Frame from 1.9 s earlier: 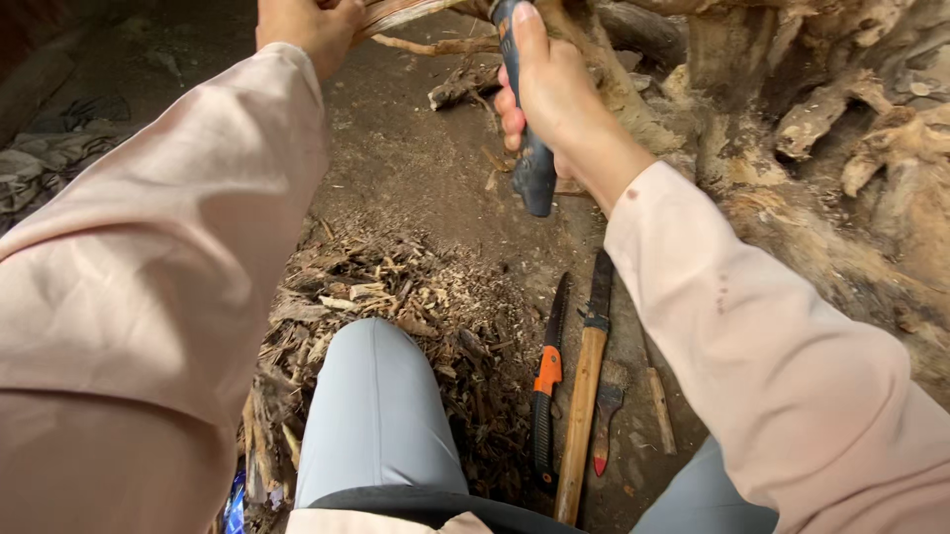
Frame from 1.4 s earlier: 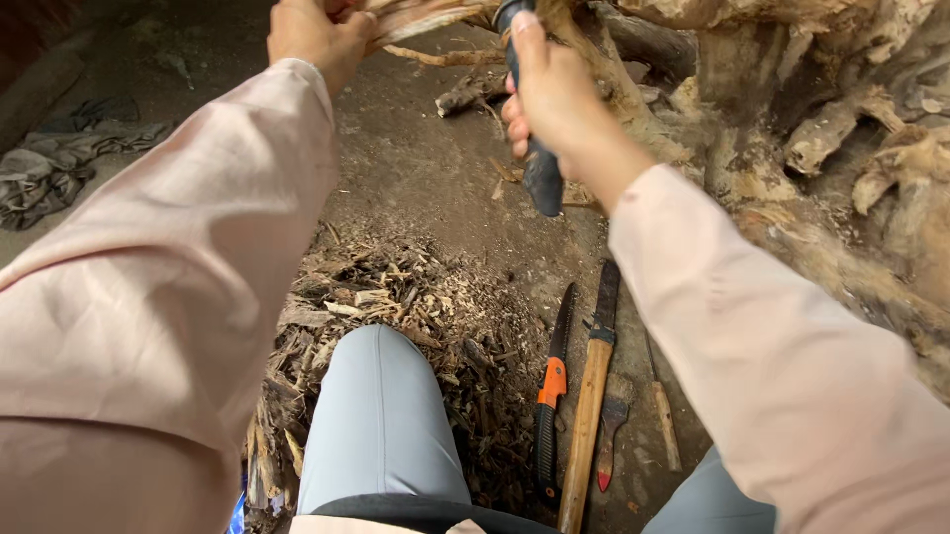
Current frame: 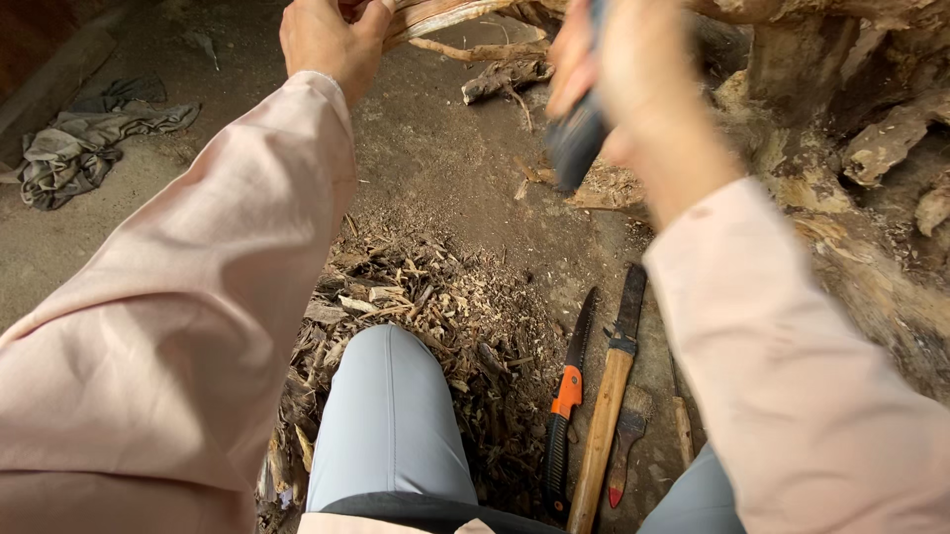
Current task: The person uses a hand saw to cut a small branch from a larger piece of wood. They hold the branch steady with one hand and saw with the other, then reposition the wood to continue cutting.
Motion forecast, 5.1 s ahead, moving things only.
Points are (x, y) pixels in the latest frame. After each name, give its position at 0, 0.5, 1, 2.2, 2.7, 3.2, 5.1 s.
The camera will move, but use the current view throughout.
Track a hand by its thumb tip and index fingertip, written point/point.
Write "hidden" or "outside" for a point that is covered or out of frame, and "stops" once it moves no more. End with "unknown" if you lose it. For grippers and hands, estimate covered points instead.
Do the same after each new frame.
black-handled machete: (588, 104) (644, 46) (641, 89) (599, 103) (630, 74) (627, 71) (617, 109)
right hand: outside/(573, 59) outside/(624, 13) outside/(628, 9) outside/(586, 74) outside/(624, 19) outside/(616, 12) outside/(603, 62)

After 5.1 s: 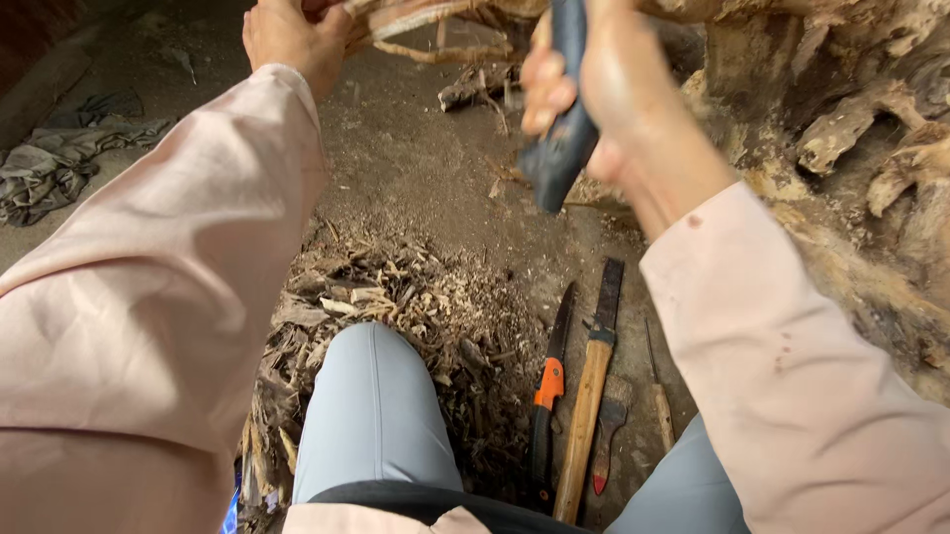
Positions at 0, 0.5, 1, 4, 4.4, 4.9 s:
black-handled machete: (566, 89) (552, 70) (585, 39) hidden (679, 299) (679, 299)
orange and black folding saw: (549, 384) (549, 384) (549, 384) (630, 255) (510, 60) outside
right hand: outside/(549, 43) outside/(528, 43) outside/(574, 51) (666, 386)/(645, 341) (541, 135)/(524, 170) (522, 68)/(513, 120)

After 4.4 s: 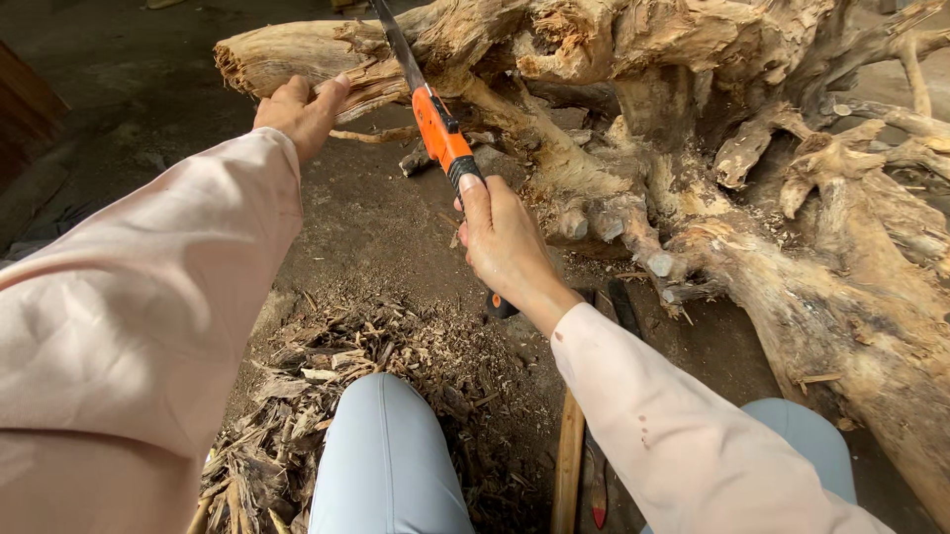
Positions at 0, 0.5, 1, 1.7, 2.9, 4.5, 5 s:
orange and black folding saw: (439, 131) (421, 82) (430, 128) (426, 115) (447, 191) (447, 163) (455, 155)
left hand: (353, 65)/(310, 80) (353, 69)/(315, 85) (357, 69)/(319, 79) (353, 65)/(316, 77) (354, 61)/(317, 73) (353, 37)/(322, 43) unknown
right hand: (472, 187)/(466, 217) (449, 136)/(450, 178) (446, 176)/(445, 201) (444, 174)/(445, 197) (460, 244)/(457, 257) (466, 200)/(472, 231) (481, 186)/(481, 230)

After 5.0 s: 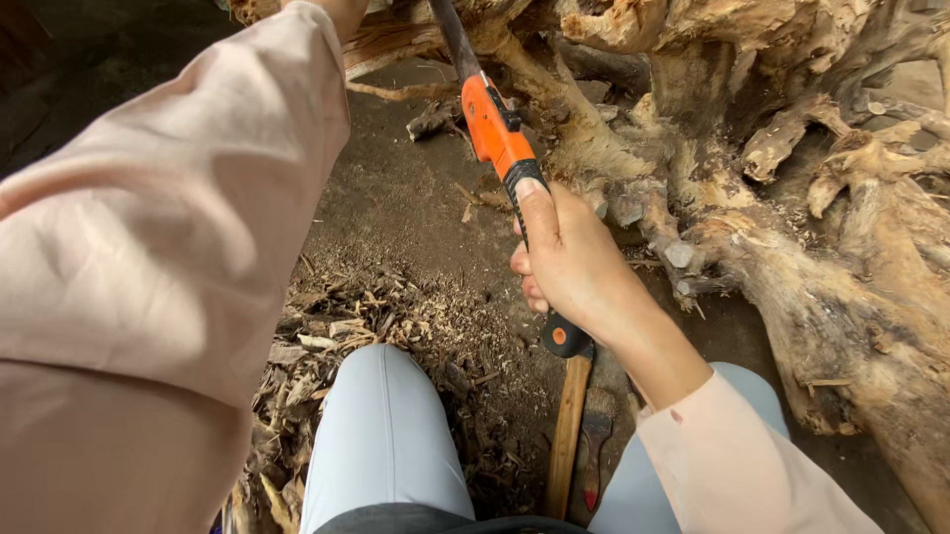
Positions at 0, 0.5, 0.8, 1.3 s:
orange and black folding saw: (493, 126) (484, 107) (467, 61) (485, 105)
right hand: (517, 164)/(511, 211) (509, 145)/(506, 194) (486, 103)/(491, 157) (503, 138)/(502, 188)

